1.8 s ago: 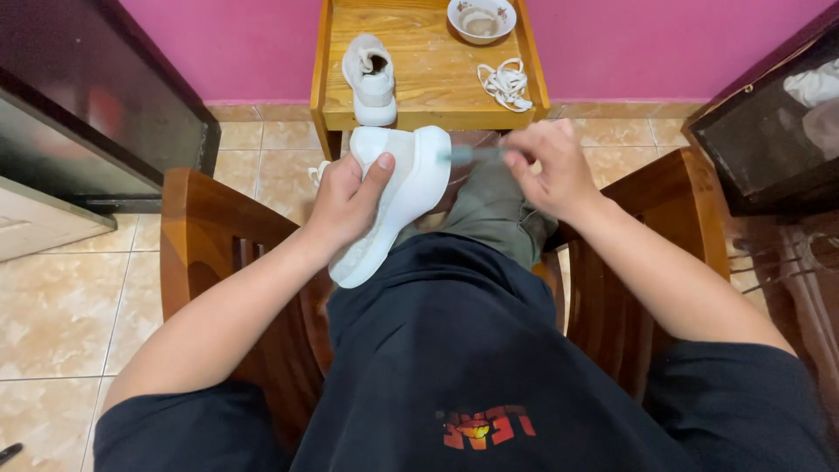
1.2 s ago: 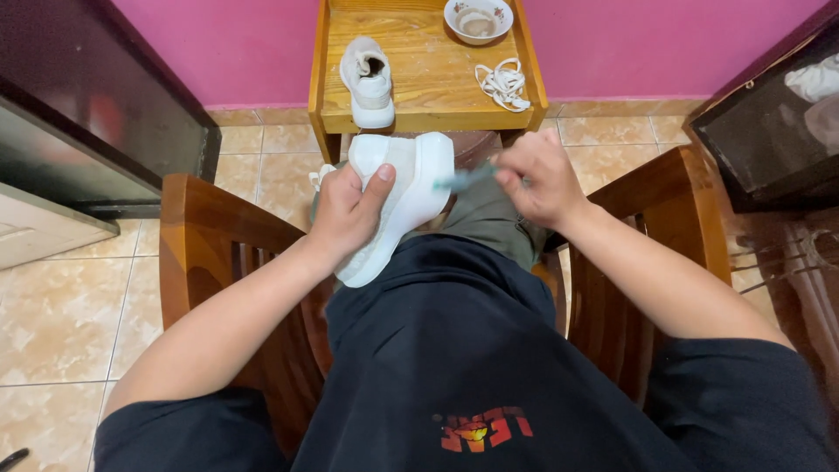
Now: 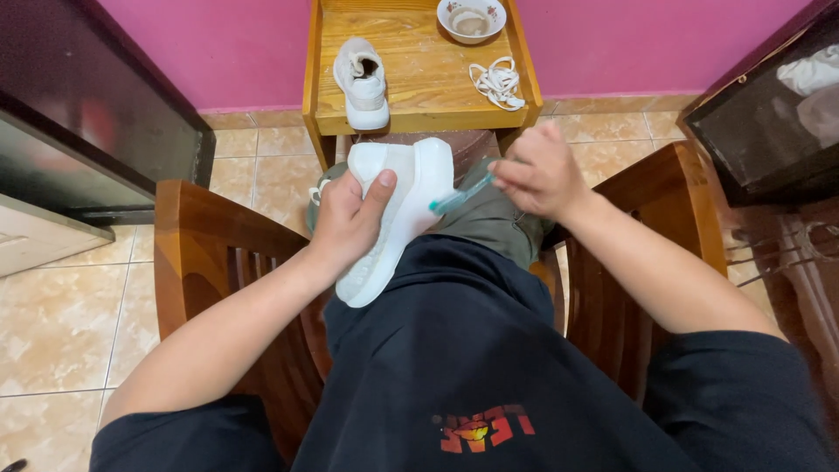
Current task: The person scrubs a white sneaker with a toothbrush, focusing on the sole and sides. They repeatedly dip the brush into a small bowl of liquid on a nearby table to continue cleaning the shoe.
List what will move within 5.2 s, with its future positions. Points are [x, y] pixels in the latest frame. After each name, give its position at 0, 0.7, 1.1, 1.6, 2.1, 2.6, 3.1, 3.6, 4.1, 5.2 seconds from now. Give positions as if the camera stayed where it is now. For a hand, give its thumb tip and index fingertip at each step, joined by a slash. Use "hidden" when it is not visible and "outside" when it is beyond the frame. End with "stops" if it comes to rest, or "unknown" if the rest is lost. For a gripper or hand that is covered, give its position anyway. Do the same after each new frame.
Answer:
white sneaker: [396, 212] [393, 201] [386, 196] [376, 178] [379, 181] [368, 159] [383, 168] [388, 174] [388, 178] [393, 205]
teal toothbrush: [469, 191] [471, 180] [464, 195] [458, 181] [469, 145] [474, 140] [471, 160] [455, 176] [465, 161] [477, 156]
left hand: [384, 175]/[388, 192] [406, 182]/[392, 200] [406, 178]/[385, 203] [402, 178]/[379, 206] [408, 185]/[381, 213] [395, 176]/[374, 199] [373, 158]/[372, 182] [374, 159]/[379, 172] [368, 163]/[376, 172] [391, 165]/[388, 190]
right hand: [496, 179]/[495, 166] [497, 176]/[497, 164] [492, 178]/[493, 167] [490, 165]/[491, 156] [502, 149]/[501, 138] [505, 144]/[505, 132] [492, 165]/[489, 153] [482, 169]/[481, 166] [485, 173]/[479, 165] [500, 161]/[491, 152]

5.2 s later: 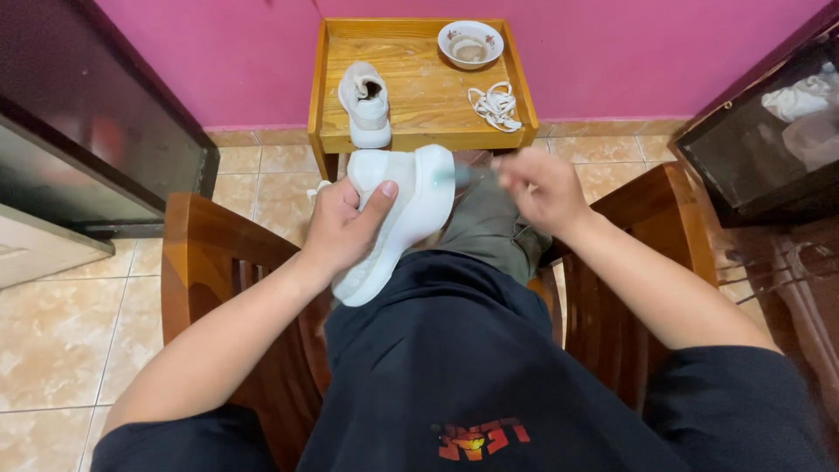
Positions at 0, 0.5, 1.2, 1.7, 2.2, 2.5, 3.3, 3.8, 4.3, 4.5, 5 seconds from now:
white sneaker: [395, 216] [400, 214] [386, 201] [387, 201] [401, 207] [405, 208] [405, 211] [403, 212] [392, 198] [386, 184] [398, 137]
teal toothbrush: [475, 172] [483, 167] [482, 164] [477, 161] [482, 191] [490, 166] [480, 205] [478, 197] [477, 197] [476, 201] [474, 139]
left hand: [393, 178]/[391, 202] [405, 202]/[387, 225] [417, 223]/[388, 234] [414, 218]/[382, 234] [417, 213]/[394, 230] [416, 205]/[389, 228] [415, 199]/[389, 226] [412, 200]/[392, 224] [421, 200]/[384, 222] [420, 187]/[381, 210] [413, 115]/[392, 145]
right hand: [496, 177]/[489, 168] [503, 177]/[496, 166] [513, 174]/[508, 164] [508, 176]/[504, 164] [504, 185]/[495, 175] [508, 184]/[498, 171] [504, 193]/[497, 179] [507, 184]/[504, 171] [509, 184]/[504, 174] [509, 183]/[505, 173] [513, 122]/[510, 113]

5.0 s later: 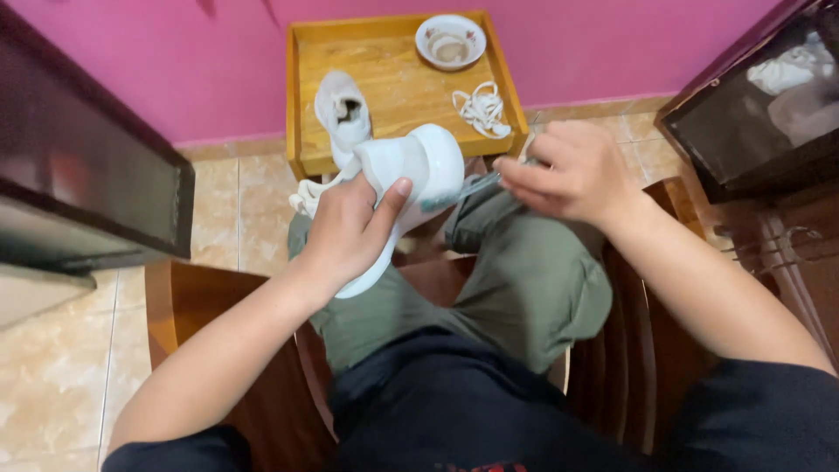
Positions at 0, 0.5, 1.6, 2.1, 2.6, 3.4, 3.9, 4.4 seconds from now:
white sneaker: [392, 197] [393, 150] [417, 77] [415, 40] [412, 14] [349, 70] [380, 96] [408, 114]
teal toothbrush: [472, 187] [468, 129] [476, 67] [473, 21] [435, 38] [393, 56] [430, 56] [467, 51]
left hand: [407, 175]/[385, 203] [390, 123]/[375, 155] [391, 7]/[397, 50] outside outside [333, 36]/[341, 42] [360, 65]/[375, 74] [387, 72]/[402, 81]
right hand: [513, 171]/[509, 158] [495, 104]/[498, 99] [523, 25]/[520, 22] outside unknown

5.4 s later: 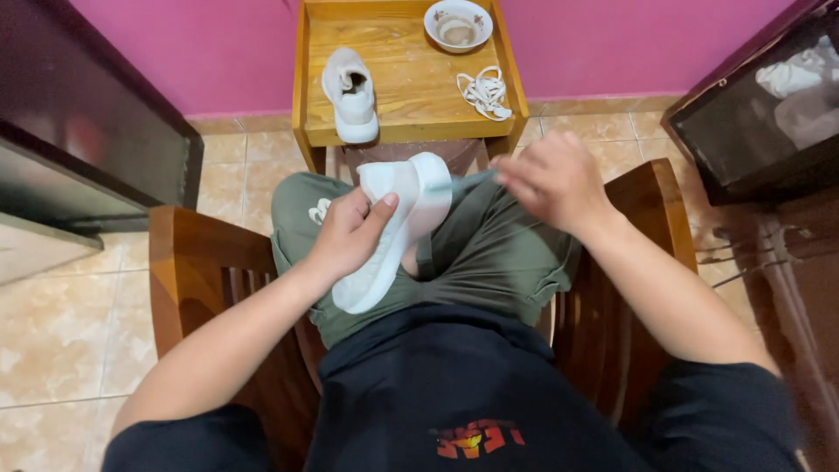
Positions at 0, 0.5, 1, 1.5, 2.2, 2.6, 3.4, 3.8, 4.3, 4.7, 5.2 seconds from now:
white sneaker: [395, 226] [393, 239] [392, 238] [392, 238] [391, 241] [390, 242] [396, 233] [397, 235] [392, 238] stops
teal toothbrush: [472, 180] [465, 193] [480, 162] [475, 191] [475, 196] [463, 219] [471, 196] [471, 179] [465, 204] [473, 179] [452, 232]
right hand: [499, 178]/[494, 168] [490, 196]/[482, 183] [499, 175]/[491, 161] [497, 195]/[488, 180] [502, 193]/[496, 178] [489, 208]/[485, 194] [496, 194]/[489, 176] [491, 189]/[485, 174] [492, 196]/[485, 181] [497, 191]/[487, 176] [480, 215]/[475, 203]

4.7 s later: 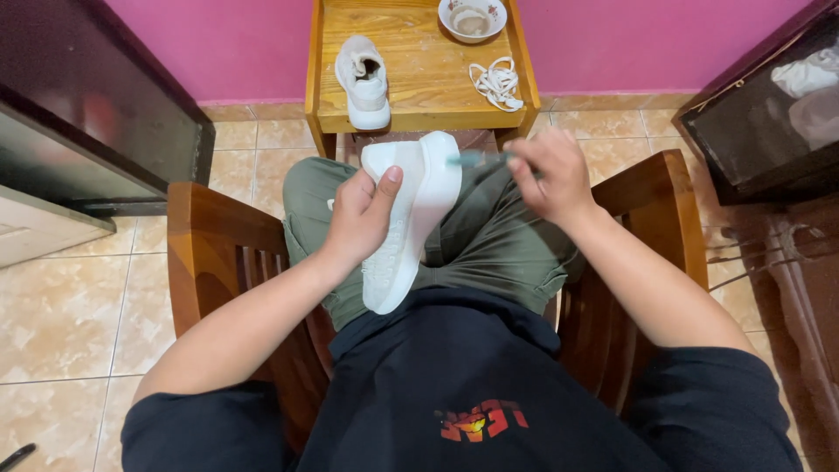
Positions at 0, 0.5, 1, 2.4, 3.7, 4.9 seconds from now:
white sneaker: [405, 214] [404, 219] [404, 210] [407, 211] [413, 198] [404, 199]
teal toothbrush: [486, 159] [463, 211] [485, 150] [489, 172] [489, 157] [457, 200]
left hand: [390, 168]/[402, 174] [389, 166]/[402, 176] [390, 172]/[398, 183] [428, 193]/[412, 212] [390, 159]/[406, 160] [368, 138]/[393, 149]
right hand: [510, 171]/[500, 156] [492, 195]/[487, 183] [502, 164]/[495, 154] [519, 164]/[518, 153] [512, 163]/[508, 149] [487, 190]/[483, 180]

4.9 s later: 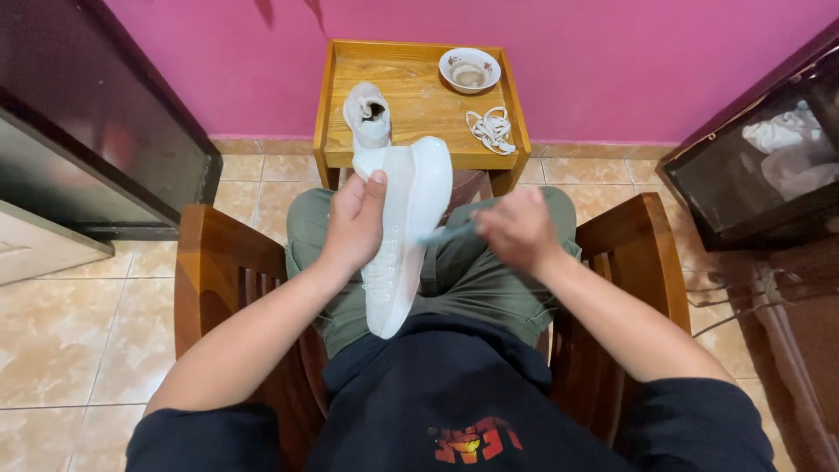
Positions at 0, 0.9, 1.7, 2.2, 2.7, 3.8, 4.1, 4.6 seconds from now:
white sneaker: [404, 228] [414, 227] [416, 210] [410, 218] [417, 239] [404, 220] [399, 219] [390, 230]
teal toothbrush: [452, 232] [480, 168] [459, 205] [479, 172] [473, 197] [463, 188] [462, 197] [457, 173]
left hand: [374, 172]/[395, 183] [403, 197]/[408, 201] [403, 179]/[408, 180] [401, 176]/[407, 177] [403, 215]/[412, 215] [401, 212]/[402, 217] [389, 206]/[392, 220] [357, 196]/[374, 201]
right hand: [481, 224]/[477, 214] [501, 187]/[499, 174] [491, 201]/[488, 193] [500, 173]/[497, 163] [501, 194]/[498, 182] [495, 179]/[496, 170] [491, 183]/[496, 176] [486, 171]/[483, 166]

